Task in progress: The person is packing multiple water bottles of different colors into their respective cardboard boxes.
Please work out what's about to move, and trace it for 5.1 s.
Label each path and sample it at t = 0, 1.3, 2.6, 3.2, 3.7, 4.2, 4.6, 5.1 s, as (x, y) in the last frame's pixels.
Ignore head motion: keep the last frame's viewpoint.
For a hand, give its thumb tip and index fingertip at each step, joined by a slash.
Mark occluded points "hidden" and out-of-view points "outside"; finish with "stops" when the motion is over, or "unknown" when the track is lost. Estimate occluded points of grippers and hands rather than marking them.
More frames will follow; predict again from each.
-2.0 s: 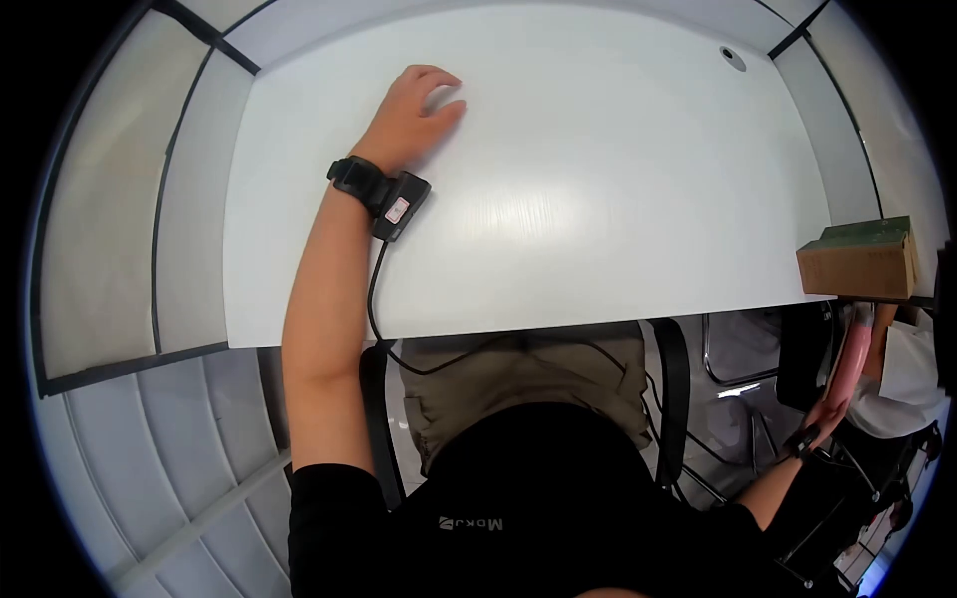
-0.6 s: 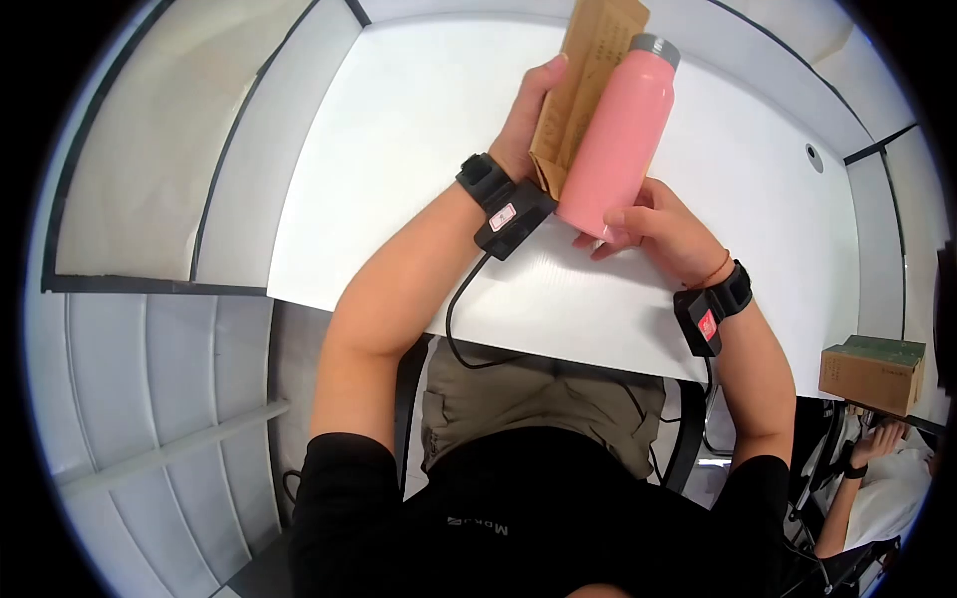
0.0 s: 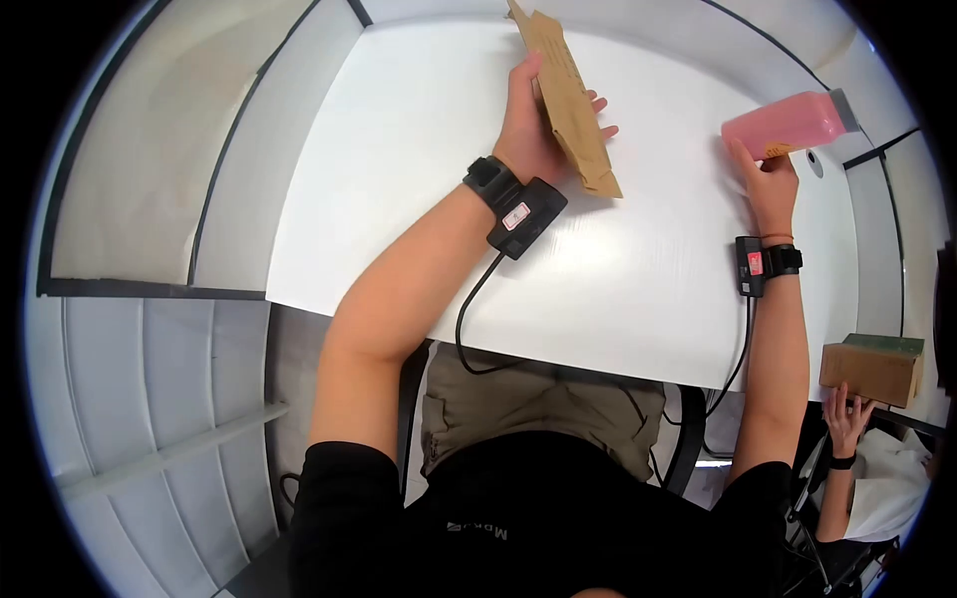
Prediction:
pink water bottle with gray lid: (787, 124) (791, 126) (791, 126) (791, 126) (791, 126) (791, 126) (777, 118) (649, 149)
brown and green cardboard box: (568, 102) (565, 100) (605, 98) (634, 92) (638, 87) (618, 75) (598, 50) (548, 31)
left hand: (531, 54)/(579, 73) (527, 51)/(583, 78) (599, 96)/(589, 82) (636, 159)/(594, 76) (632, 114)/(596, 78) (595, 99)/(571, 64) (573, 102)/(530, 44) (544, 85)/(489, 36)
right hand: (735, 143)/(747, 142) (633, 184)/(635, 144) (670, 145)/(651, 130) (685, 143)/(675, 113) (665, 155)/(659, 120) (785, 143)/(831, 159) (737, 142)/(755, 136) (685, 168)/(697, 121)

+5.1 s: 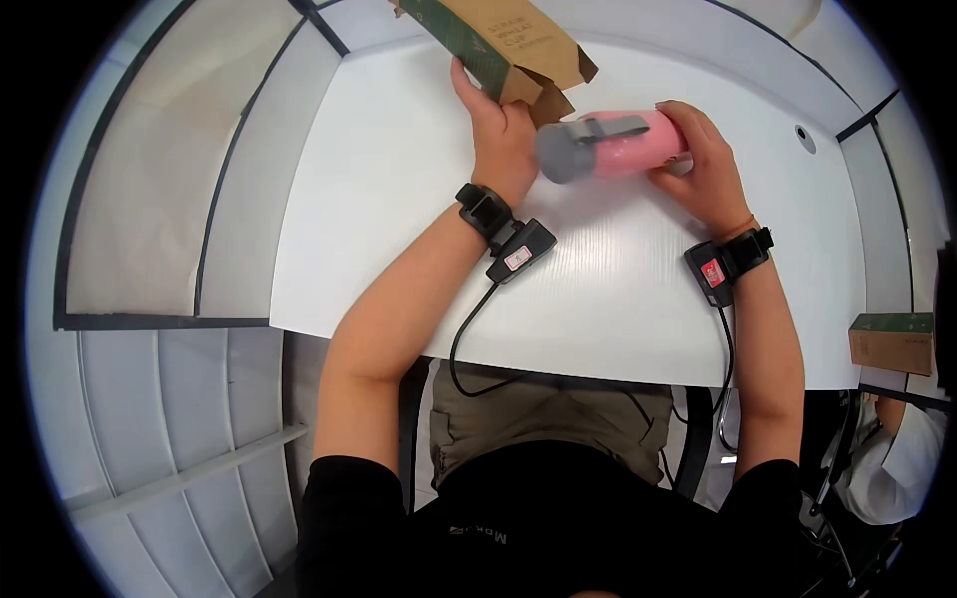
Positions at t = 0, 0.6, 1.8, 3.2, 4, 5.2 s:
pink water bottle with gray lid: (618, 145) (621, 117) (625, 114) (606, 129) (620, 147) (589, 137)
brown and green cardboard box: (501, 42) (485, 36) (488, 43) (518, 58) (521, 95) (619, 84)
left hand: (504, 96)/(445, 56) (513, 90)/(459, 57) (535, 104)/(456, 63) (553, 118)/(523, 69) (592, 171)/(606, 108) (569, 150)/(571, 100)
right hand: (658, 159)/(663, 109) (669, 151)/(677, 105) (655, 152)/(671, 97) (637, 155)/(633, 113) (637, 161)/(635, 105) (635, 156)/(632, 152)

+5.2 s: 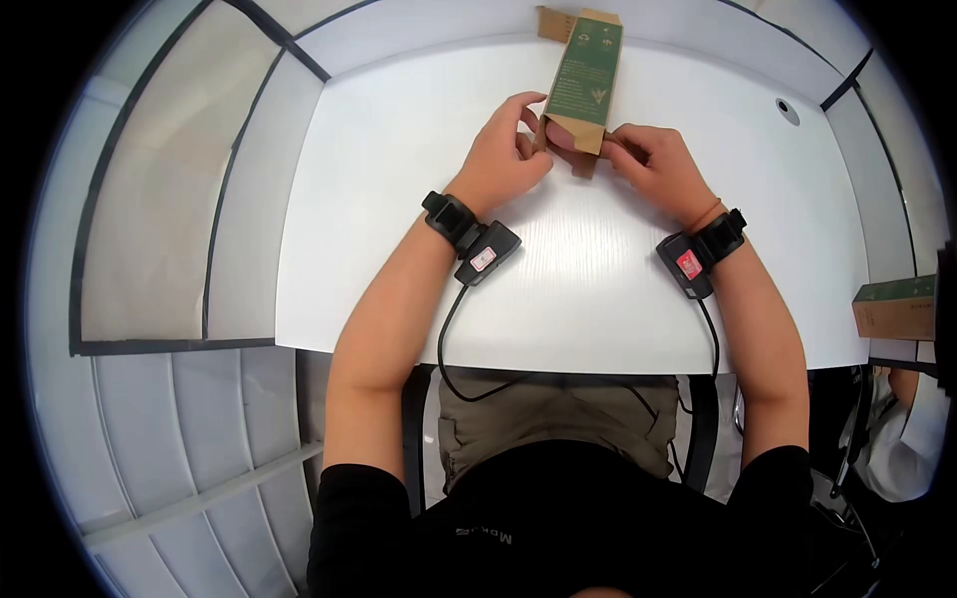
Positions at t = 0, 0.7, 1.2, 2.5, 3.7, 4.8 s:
brown and green cardboard box: (585, 79) (565, 82) (561, 77) (561, 75) (549, 75) (553, 75)
left hand: (543, 150)/(541, 102) (563, 165)/(565, 98) (559, 141)/(570, 86) (577, 145)/(554, 82) (555, 133)/(555, 85) (570, 145)/(564, 83)
right hand: (608, 149)/(606, 145) (621, 147)/(603, 133) (590, 159)/(592, 133) (617, 136)/(600, 112) (605, 158)/(583, 88) (599, 129)/(593, 96)

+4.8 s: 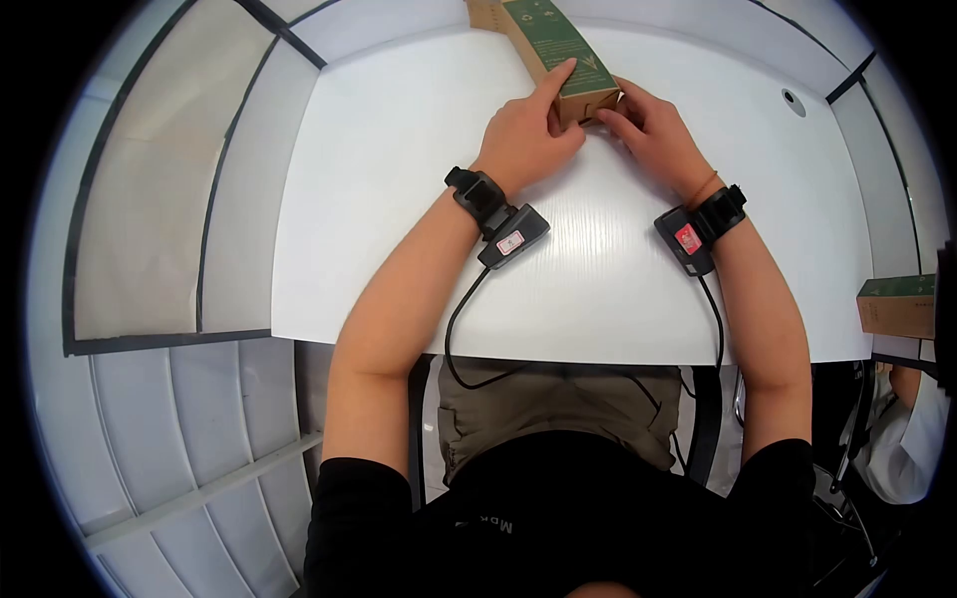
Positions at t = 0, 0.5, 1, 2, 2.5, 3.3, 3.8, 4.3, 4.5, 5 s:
brown and green cardboard box: (556, 57) (556, 56) (553, 57) (590, 42) (587, 61) (599, 79) (594, 78) (598, 83) (601, 84) (598, 62)
left hand: (575, 128)/(568, 66) (578, 127)/(572, 62) (590, 119)/(555, 63) (568, 120)/(542, 40) (600, 135)/(547, 69) (609, 44)/outside (607, 50)/outside (603, 39)/outside (608, 44)/outside (628, 90)/outside
right hand: (604, 113)/(598, 79) (607, 109)/(611, 112) (606, 103)/(603, 114) (579, 133)/(617, 39) (592, 132)/(631, 51) outside outside (628, 7)/outside (631, 14)/(590, 10) (619, 55)/outside

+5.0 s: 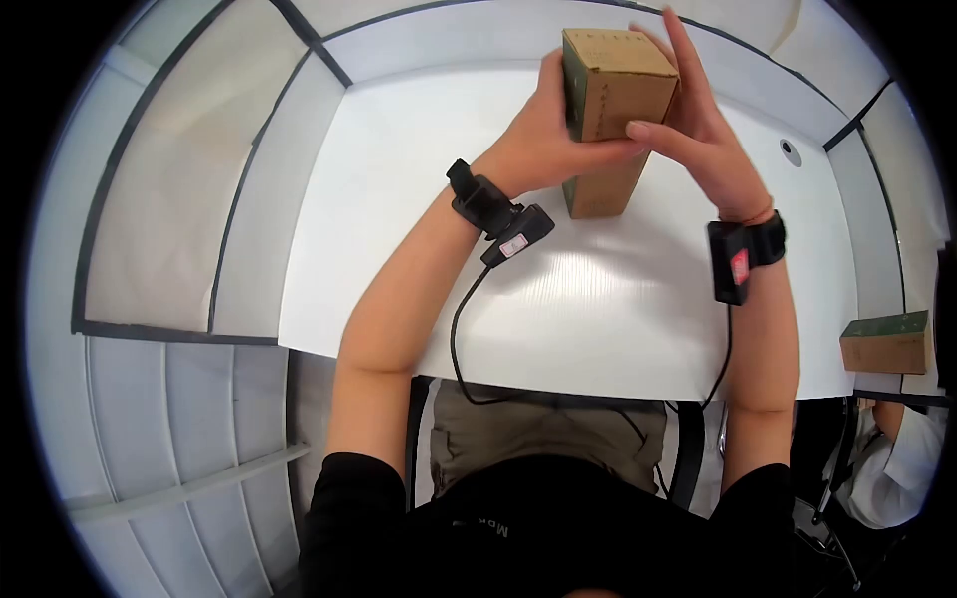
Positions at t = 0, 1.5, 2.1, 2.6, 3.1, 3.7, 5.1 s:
brown and green cardboard box: (613, 117) (871, 374) (873, 360) stops
left hand: (639, 153)/(588, 52) (548, 187)/(552, 158) (545, 188)/(548, 160) (545, 186)/(549, 158) (544, 187)/(548, 158) (547, 186)/(550, 157) (567, 182)/(573, 134)
right hand: (637, 124)/(647, 36) (830, 387)/(850, 368) (851, 428)/(867, 418) (859, 392)/(872, 374) (877, 401)/(878, 389) (876, 418)/(875, 405) (689, 215)/(667, 192)

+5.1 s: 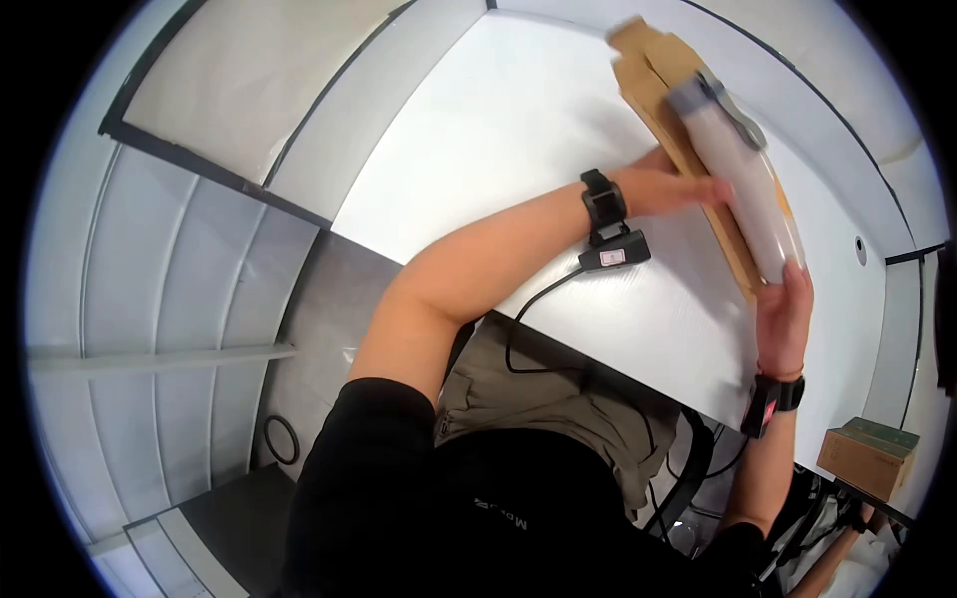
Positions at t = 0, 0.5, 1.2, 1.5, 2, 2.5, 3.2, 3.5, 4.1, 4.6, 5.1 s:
beige water bottle with gray lid: (739, 176) (727, 151) (809, 178) (836, 206) (828, 198) (835, 193) stops
brown and green cardboard box: (668, 120) (679, 112) (658, 118) (666, 130) (702, 144) (664, 116) (716, 153) (751, 162) (747, 158) (743, 151) (741, 151)
left hand: (733, 193)/(732, 153) (669, 89)/(725, 119) (648, 66)/(680, 81) (661, 77)/(689, 96) (705, 124)/(701, 112) (640, 74)/(658, 86) (715, 148)/(699, 127) (724, 191)/(694, 113) (710, 179)/(705, 178) stops
right hand: (792, 266)/(776, 238) (722, 251)/(703, 225) (788, 258)/(757, 218) (782, 222)/(788, 203) (778, 215)/(798, 207) (830, 231)/(847, 230) (760, 232)/(763, 191) (791, 231)/(803, 196) (761, 216)/(761, 201) (776, 214)/(764, 214) (779, 213)/(762, 206)

